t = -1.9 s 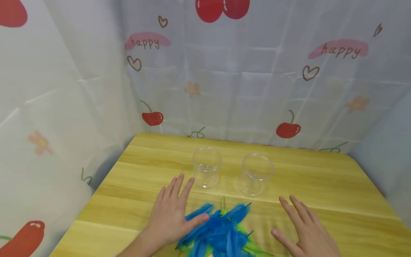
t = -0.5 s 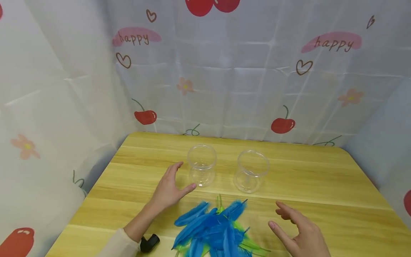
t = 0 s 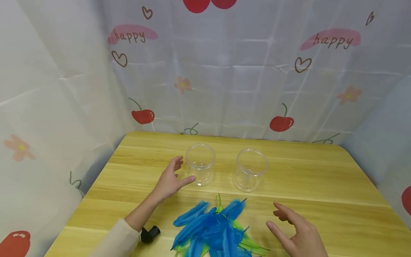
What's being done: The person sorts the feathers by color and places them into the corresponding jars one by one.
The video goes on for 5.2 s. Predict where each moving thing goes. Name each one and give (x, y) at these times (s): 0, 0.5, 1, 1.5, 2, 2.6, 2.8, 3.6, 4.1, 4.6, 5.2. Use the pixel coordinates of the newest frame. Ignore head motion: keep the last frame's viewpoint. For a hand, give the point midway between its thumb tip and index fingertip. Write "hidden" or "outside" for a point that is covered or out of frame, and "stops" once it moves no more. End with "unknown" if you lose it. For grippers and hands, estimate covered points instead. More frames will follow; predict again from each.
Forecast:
left hand: (191, 167) (191, 162) (193, 160) (197, 160) stops
right hand: (271, 212) (270, 212) (268, 212) (267, 212) (264, 213) (250, 211) (248, 210) (241, 205) (232, 210) (228, 214) (230, 212)

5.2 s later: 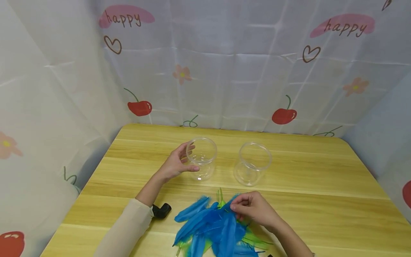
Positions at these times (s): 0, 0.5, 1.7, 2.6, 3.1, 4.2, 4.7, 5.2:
blue feather: (228, 233) (222, 224) (225, 174) (224, 155) (219, 152) (201, 162) stops
right hand: (233, 208) (237, 196) (255, 168) (253, 153) (243, 149) (229, 151) (229, 158) (228, 165)

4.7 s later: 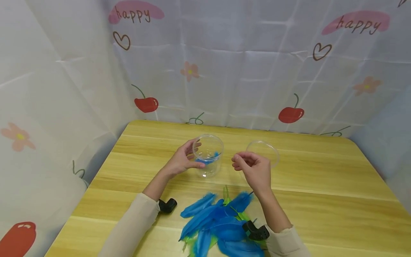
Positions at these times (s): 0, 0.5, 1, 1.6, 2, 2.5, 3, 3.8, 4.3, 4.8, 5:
blue feather: (198, 206) (198, 206) (198, 206) (198, 206) (198, 206) (198, 206) (198, 205) (201, 197) (206, 187) (209, 181) (211, 178)
right hand: (237, 156) (235, 163) (230, 169) (224, 178) (219, 186) (216, 192) (214, 194) (219, 190) (225, 183) (230, 179) (232, 177)

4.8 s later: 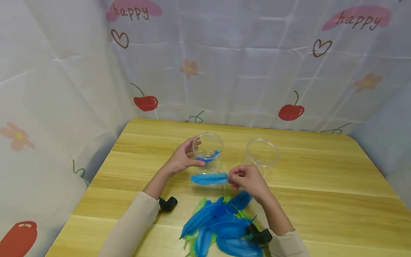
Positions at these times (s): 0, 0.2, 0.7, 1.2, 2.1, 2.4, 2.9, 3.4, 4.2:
blue feather: (209, 179) (211, 176) (215, 163) (220, 151) (220, 146) (219, 147) (213, 154) stops
right hand: (230, 177) (232, 175) (237, 166) (241, 154) (235, 147) (231, 149) (234, 148) (241, 154) (250, 168)

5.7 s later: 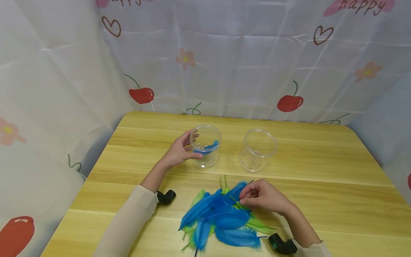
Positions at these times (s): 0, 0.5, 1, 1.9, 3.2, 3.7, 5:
blue feather: (228, 217) (228, 217) (228, 217) (230, 195) (226, 148) (216, 145) (208, 149)
right hand: (243, 202) (242, 211) (243, 215) (248, 200) (241, 160) (230, 153) (229, 147)

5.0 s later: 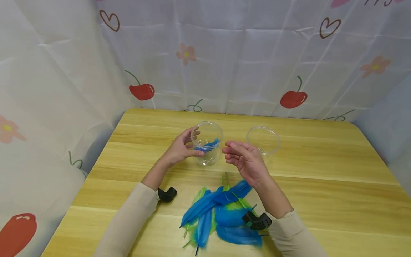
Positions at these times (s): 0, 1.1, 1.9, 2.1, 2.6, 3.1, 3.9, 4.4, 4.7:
right hand: (230, 145) (234, 156) (232, 163) (232, 166) (225, 177) (222, 186) (219, 193) (219, 196) (221, 199)

